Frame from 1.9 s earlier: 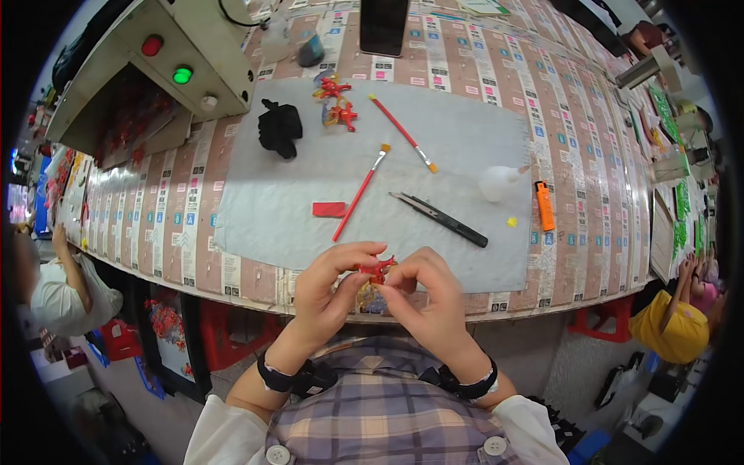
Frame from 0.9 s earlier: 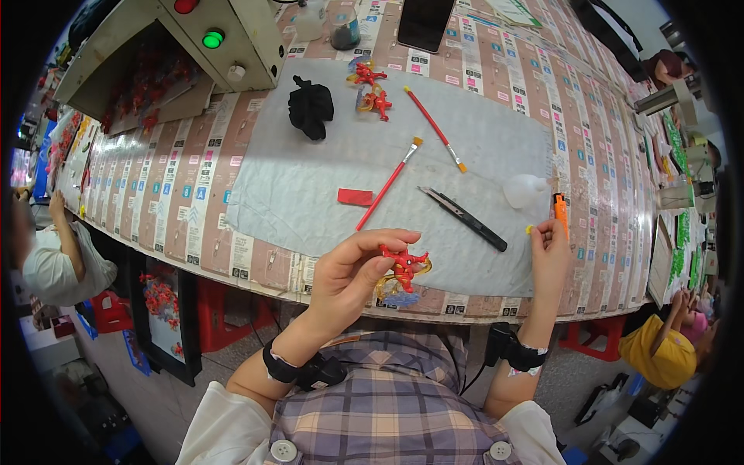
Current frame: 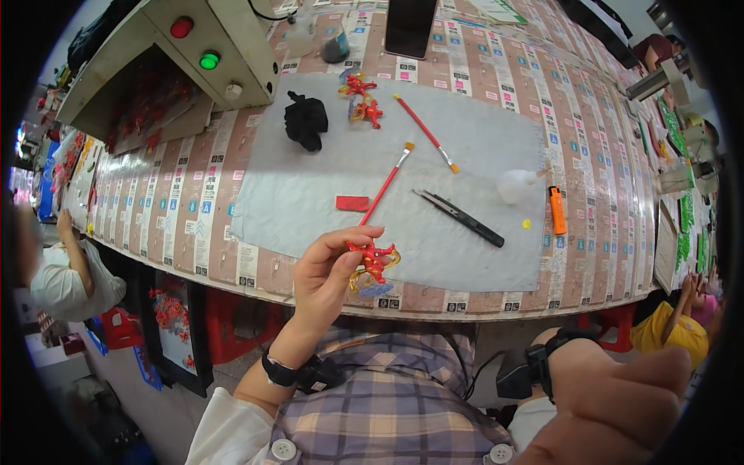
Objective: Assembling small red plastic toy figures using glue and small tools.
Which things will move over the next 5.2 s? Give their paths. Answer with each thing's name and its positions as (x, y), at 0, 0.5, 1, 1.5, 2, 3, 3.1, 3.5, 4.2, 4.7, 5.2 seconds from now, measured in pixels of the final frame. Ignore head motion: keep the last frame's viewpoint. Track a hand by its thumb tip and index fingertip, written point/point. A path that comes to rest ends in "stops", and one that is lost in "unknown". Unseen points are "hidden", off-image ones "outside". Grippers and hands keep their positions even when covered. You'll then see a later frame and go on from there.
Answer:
red plastic toy figure: (373, 265) (372, 264) (367, 264) (370, 265) (370, 262) (405, 270) (405, 275) (402, 279) (410, 279) (430, 265) (419, 271)
black tweezers: (462, 217) (462, 217) (462, 217) (462, 217) (462, 217) (452, 252) (445, 264) (440, 269) (445, 265) (474, 240) (461, 249)
left hand: (353, 253)/(366, 239) (351, 254)/(363, 239) (348, 252)/(359, 240) (350, 255)/(361, 237) (348, 248)/(362, 237) (415, 279)/(414, 211) (417, 278)/(413, 210) (414, 289)/(422, 231) (411, 282)/(420, 230) (427, 298)/(433, 234) (424, 306)/(425, 233)

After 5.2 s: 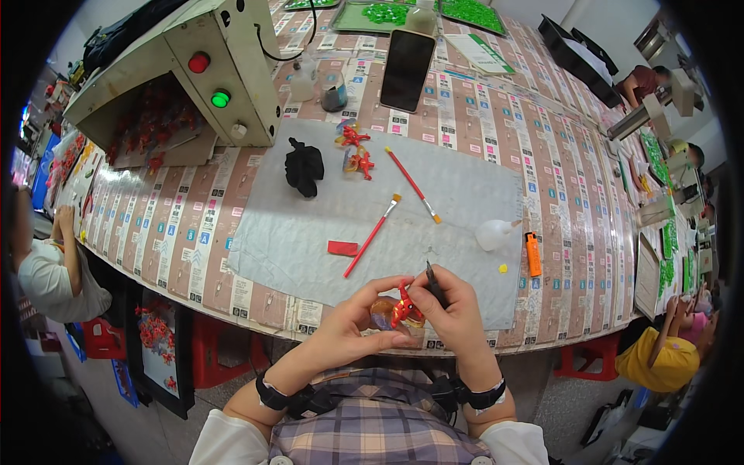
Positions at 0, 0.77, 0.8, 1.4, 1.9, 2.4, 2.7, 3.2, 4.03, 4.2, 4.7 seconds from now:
red plastic toy figure: (401, 310) (388, 300) (387, 301) (392, 298) (394, 297) (395, 295) stops
black tweezers: (438, 292) (432, 319) (429, 319) (414, 314) stops
left hand: (405, 341)/(407, 278) (396, 335)/(390, 271) (397, 336)/(390, 271) (399, 331)/(391, 270) (404, 328)/(393, 270) (397, 318)/(395, 268) (396, 311)/(396, 272) stops
right hand: (411, 290)/(412, 291) (414, 320)/(415, 288) (412, 322)/(414, 287) (402, 319)/(409, 276) stops

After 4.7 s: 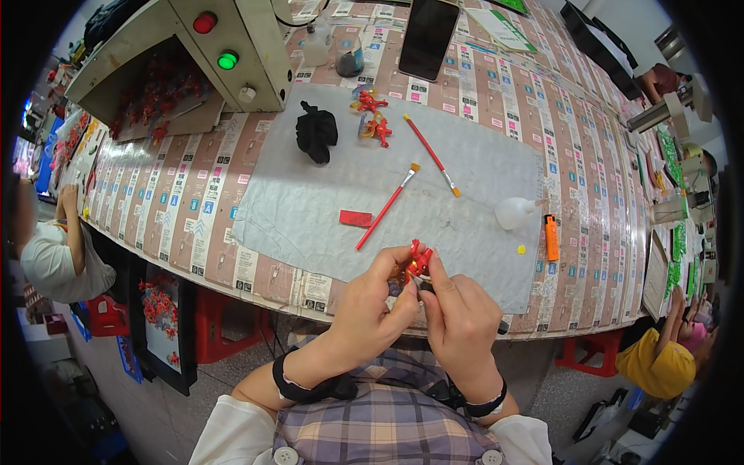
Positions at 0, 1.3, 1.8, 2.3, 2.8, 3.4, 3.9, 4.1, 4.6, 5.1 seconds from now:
left hand: (410, 286)/(412, 250) (414, 290)/(420, 244) (415, 293)/(420, 245) (414, 290)/(420, 256) (415, 291)/(420, 259) stops
right hand: (419, 291)/(432, 254) (427, 295)/(434, 289) (428, 295)/(433, 291) (422, 293)/(433, 295) stops

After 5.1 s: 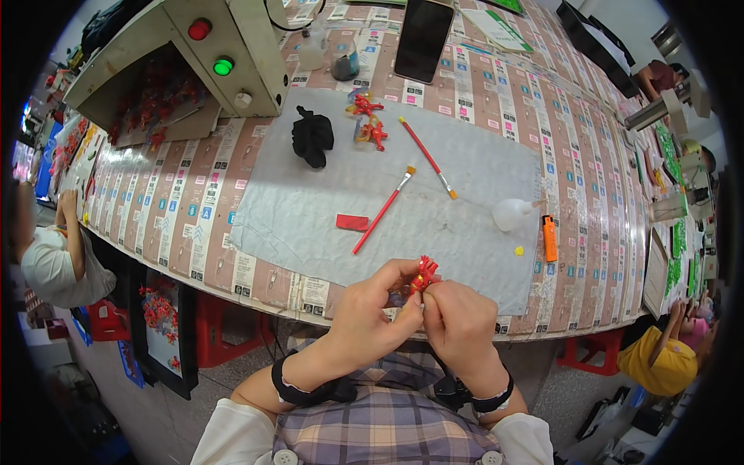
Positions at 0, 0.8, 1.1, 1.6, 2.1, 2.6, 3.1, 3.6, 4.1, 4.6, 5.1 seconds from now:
red plastic toy figure: (422, 279) (413, 295) (415, 297) stops
left hand: (413, 296)/(419, 265) (410, 307)/(418, 277) (419, 315)/(420, 275) (422, 316)/(420, 276) (421, 315)/(422, 276) (423, 316)/(423, 276) (423, 316)/(422, 277) (421, 316)/(423, 278) (419, 316)/(421, 282) stops
right hand: (423, 296)/(431, 301) (430, 305)/(443, 304) (430, 308)/(443, 310) (430, 306)/(444, 311) (428, 308)/(443, 310) (427, 309)/(442, 310) stops

